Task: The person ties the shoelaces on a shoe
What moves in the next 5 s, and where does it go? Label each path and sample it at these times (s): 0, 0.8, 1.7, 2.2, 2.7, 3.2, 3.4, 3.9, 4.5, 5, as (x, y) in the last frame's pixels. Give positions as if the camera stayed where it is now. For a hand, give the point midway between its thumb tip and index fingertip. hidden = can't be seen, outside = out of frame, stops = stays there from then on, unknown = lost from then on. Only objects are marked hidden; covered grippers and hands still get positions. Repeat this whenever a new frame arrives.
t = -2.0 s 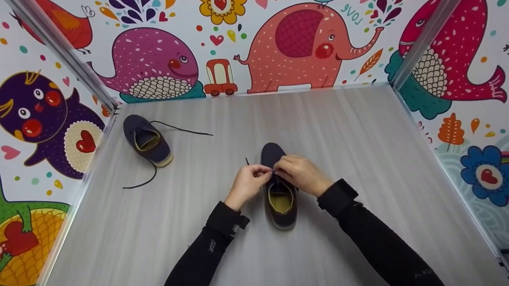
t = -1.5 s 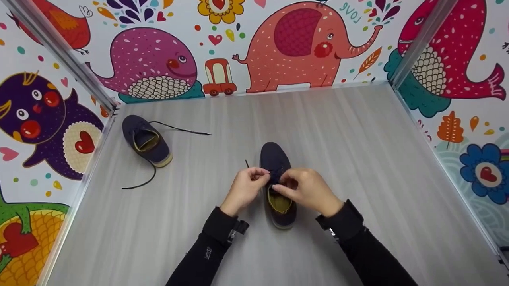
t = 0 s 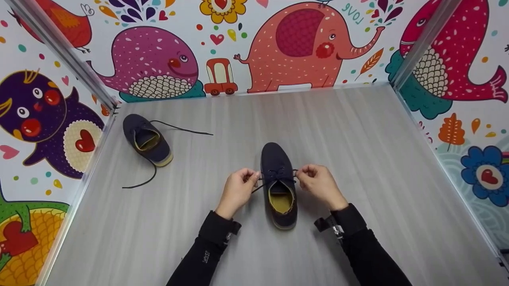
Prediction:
left hand: (259, 179) (256, 180) (251, 181) (242, 184) (248, 183) (253, 191) (249, 191) (244, 188) (241, 187) (240, 184)
right hand: (296, 178) (301, 174) (300, 174) (303, 182) (303, 181) (304, 179) (305, 181) (306, 183) stops

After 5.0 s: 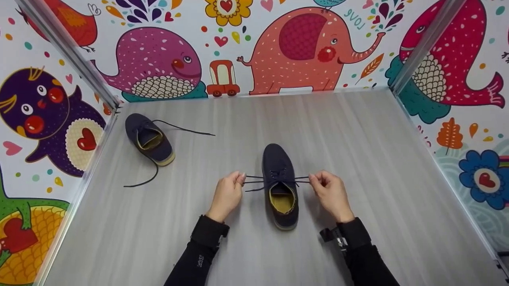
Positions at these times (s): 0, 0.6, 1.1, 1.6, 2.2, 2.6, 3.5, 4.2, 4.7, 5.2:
navy lace-up shoe: (280, 188) (280, 187) (280, 188) (280, 188) (280, 188) (281, 188) (291, 159) (300, 131) (301, 126) (302, 125)
left hand: (242, 184) (241, 186) (240, 187) (245, 187) (249, 190) (272, 207) (290, 176) (300, 144) (302, 138) (301, 138)
right hand: (311, 184) (310, 188) (310, 189) (311, 186) (309, 192) (301, 209) (300, 179) (308, 148) (311, 141) (313, 141)

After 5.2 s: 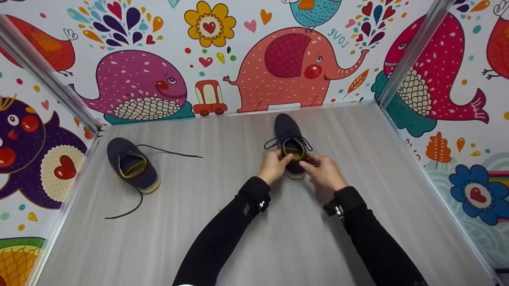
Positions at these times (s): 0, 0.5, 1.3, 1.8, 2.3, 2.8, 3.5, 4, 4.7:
navy lace-up shoe: (133, 164) (133, 164) (133, 166) (134, 165) (144, 165) (192, 157) (264, 199) (270, 216) (271, 216)
left hand: (291, 158) (258, 165) (115, 170) (120, 175) (128, 178) (174, 171) (248, 206) (258, 219) (255, 220)
right hand: (303, 161) (315, 177) (318, 201) (318, 207) (315, 208) (300, 202) (271, 192) (278, 211) (284, 208)

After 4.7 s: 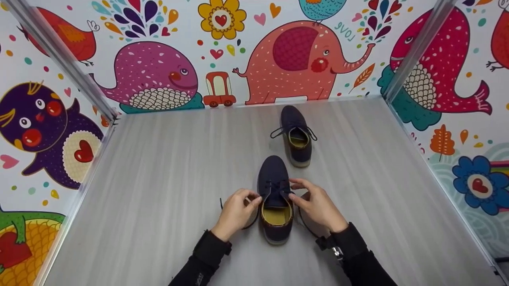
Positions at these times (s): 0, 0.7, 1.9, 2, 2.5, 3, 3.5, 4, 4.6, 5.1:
left hand: (260, 202) (260, 212) (235, 206) (233, 207) (225, 210) (216, 196) (257, 149) (304, 170) (284, 170) (253, 180)
right hand: (288, 192) (288, 198) (309, 196) (312, 195) (317, 193) (321, 197) (325, 200) (330, 201) (336, 195) (317, 165)

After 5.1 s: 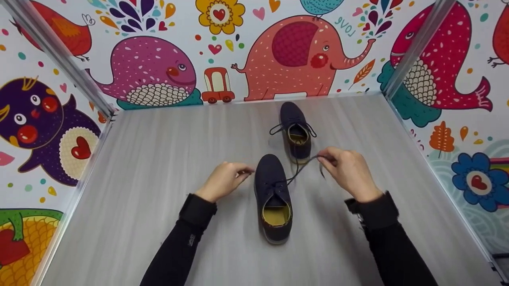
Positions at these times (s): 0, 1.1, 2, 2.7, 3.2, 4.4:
left hand: (252, 177) (266, 180) (260, 190) (254, 196) (266, 190) (265, 188)
right hand: (316, 162) (294, 175) (333, 182) (328, 181) (292, 184) (286, 191)

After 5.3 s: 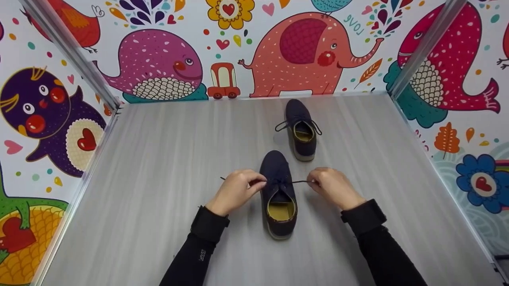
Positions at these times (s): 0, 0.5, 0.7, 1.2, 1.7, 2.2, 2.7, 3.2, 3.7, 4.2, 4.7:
left hand: (265, 186) (262, 189) (266, 190) (259, 189) (251, 193) (251, 192) (257, 200) (260, 191) (263, 188) (262, 159) (273, 161)
right hand: (310, 187) (309, 184) (295, 188) (307, 190) (322, 189) (321, 190) (311, 194) (311, 196) (316, 196) (319, 194) (314, 191)

